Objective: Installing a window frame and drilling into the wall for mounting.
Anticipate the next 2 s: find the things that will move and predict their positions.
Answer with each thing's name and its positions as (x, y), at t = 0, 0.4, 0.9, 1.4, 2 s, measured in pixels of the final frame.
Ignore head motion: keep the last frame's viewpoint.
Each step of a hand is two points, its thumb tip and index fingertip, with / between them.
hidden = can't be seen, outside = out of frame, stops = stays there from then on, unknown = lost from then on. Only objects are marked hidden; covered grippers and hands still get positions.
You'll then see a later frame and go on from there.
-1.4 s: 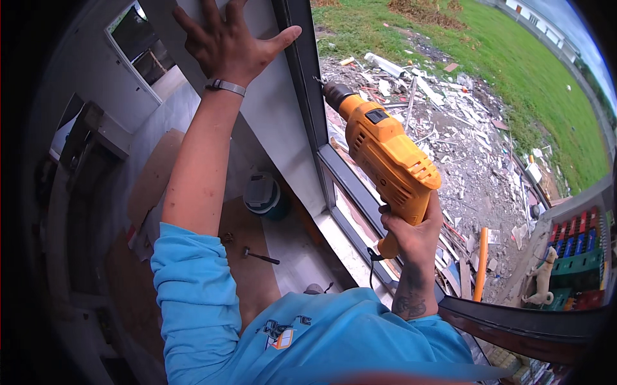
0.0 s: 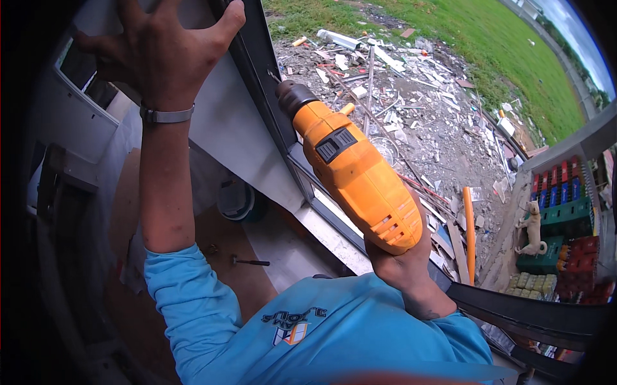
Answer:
orange electric drill: (355, 173) (355, 170) (342, 178) (342, 176) (326, 181)
left hand: (204, 11)/outside (186, 11)/outside (186, 11)/outside (198, 20)/outside (231, 10)/outside
right hand: (372, 236)/(404, 183) (372, 235)/(404, 182) (362, 235)/(394, 189) (360, 236)/(389, 190) (353, 240)/(379, 194)

